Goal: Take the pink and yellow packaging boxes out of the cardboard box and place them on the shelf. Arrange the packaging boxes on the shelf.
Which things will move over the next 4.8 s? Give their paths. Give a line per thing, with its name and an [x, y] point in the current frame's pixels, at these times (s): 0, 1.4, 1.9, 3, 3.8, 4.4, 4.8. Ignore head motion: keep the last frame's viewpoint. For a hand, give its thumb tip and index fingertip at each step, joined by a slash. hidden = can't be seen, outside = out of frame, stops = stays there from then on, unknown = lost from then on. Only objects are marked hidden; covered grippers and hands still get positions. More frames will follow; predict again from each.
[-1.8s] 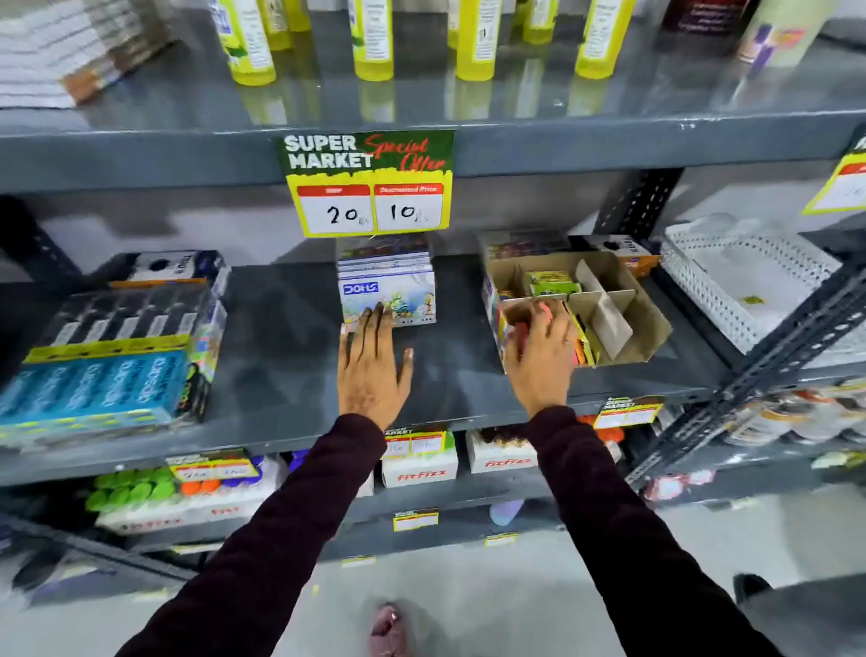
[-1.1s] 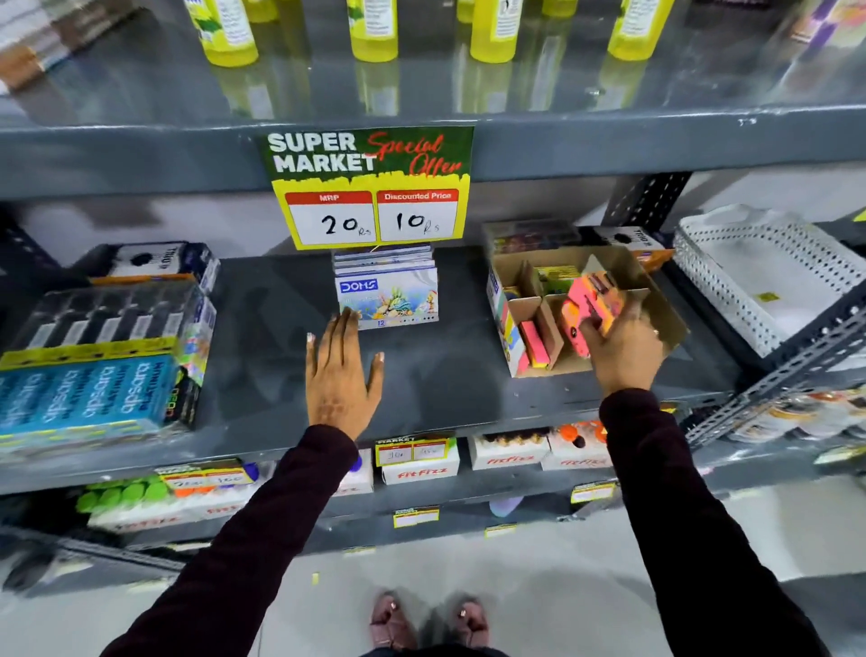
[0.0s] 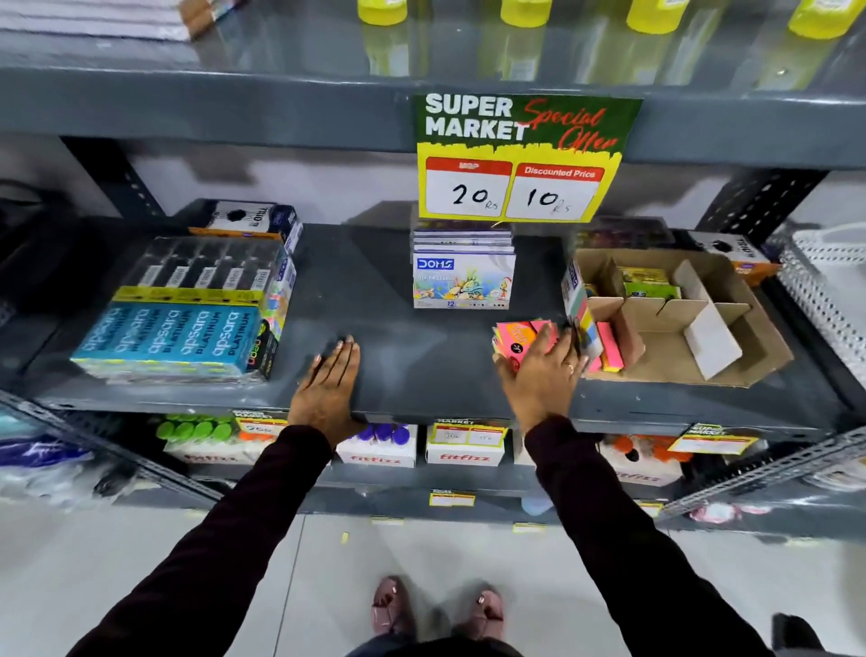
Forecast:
pink packaging box: [522, 341] [382, 339] [382, 339] [382, 339] [382, 339] hidden hidden
orange packaging box: hidden [489, 344] [422, 368] [418, 380] stops
yellow packaging box: hidden hidden [528, 347] [369, 385] stops
pink packaging box: hidden hidden hidden [527, 355] [517, 351] [382, 324] [378, 320]
left hand: [366, 426]/[351, 345] [337, 413]/[318, 349] [344, 419]/[319, 350] [330, 408]/[317, 348] [347, 422]/[319, 349] [349, 418]/[320, 349] [353, 417]/[320, 347]
right hand: [501, 354]/[555, 323] [506, 356]/[550, 325] [437, 380]/[473, 369] [365, 414]/[384, 366] [507, 364]/[550, 330] [379, 343]/[410, 305] [366, 330]/[407, 309]

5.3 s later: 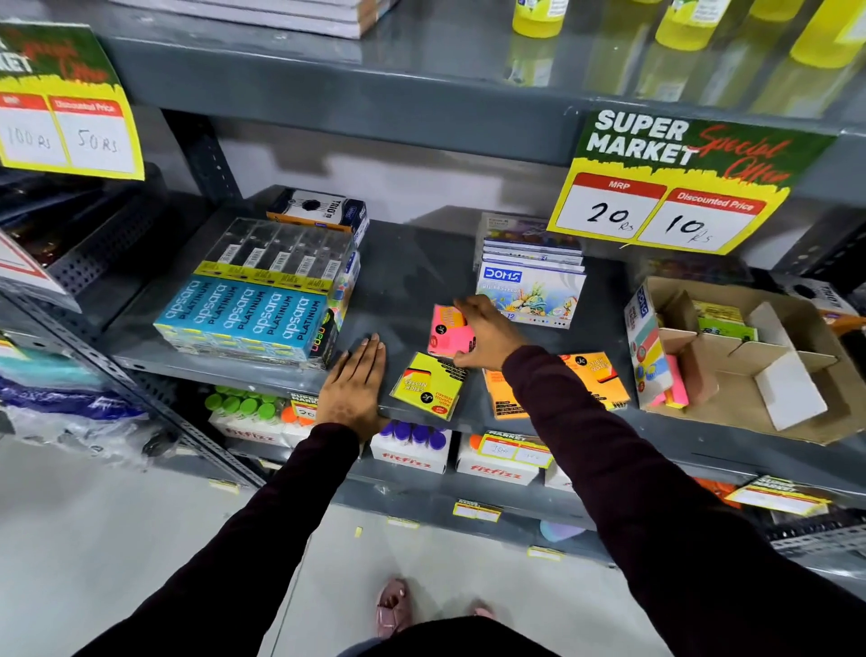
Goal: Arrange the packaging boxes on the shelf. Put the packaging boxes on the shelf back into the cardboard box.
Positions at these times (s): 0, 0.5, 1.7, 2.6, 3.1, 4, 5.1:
orange packaging box: [595, 379] [568, 372] [429, 383] [429, 383] [429, 383] [429, 383] [443, 385]
yellow packaging box: hidden hidden [589, 389] [511, 379] [521, 383] [726, 389] [732, 402]
right hand: [454, 361]/[459, 306] [551, 376]/[596, 357] [446, 381]/[472, 348] [490, 390]/[544, 371] [497, 396]/[565, 359] [707, 397]/[733, 386] [443, 414]/[468, 362]

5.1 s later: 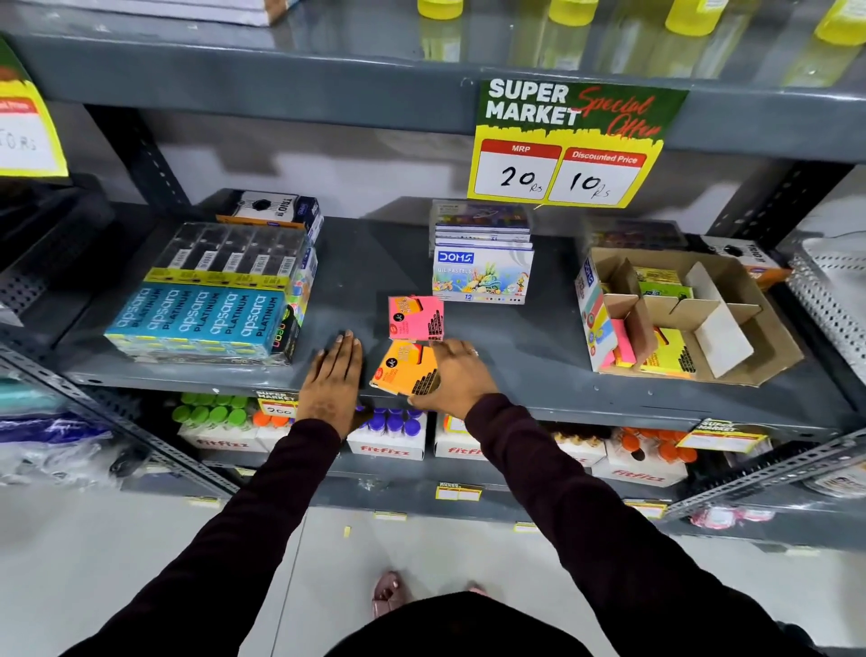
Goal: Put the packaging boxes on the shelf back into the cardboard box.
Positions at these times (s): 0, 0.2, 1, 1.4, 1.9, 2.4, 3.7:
pink packaging box: [415, 318] [415, 318] [415, 318] [415, 318] [412, 318] [421, 329] [669, 328]
orange packaging box: [407, 368] [464, 349] [673, 333] [667, 327] [674, 345] [674, 345] hidden
left hand: [359, 399]/[349, 338] [382, 406]/[368, 348] [386, 414]/[374, 362] [386, 413]/[373, 361] [387, 409]/[374, 359] [390, 408]/[375, 357] [442, 406]/[438, 349]
right hand: [409, 395]/[429, 344] [460, 381]/[492, 334] [661, 341]/[704, 351] [658, 314]/[682, 316] [417, 340]/[421, 294] [421, 354]/[437, 319] [670, 335]/[702, 329]

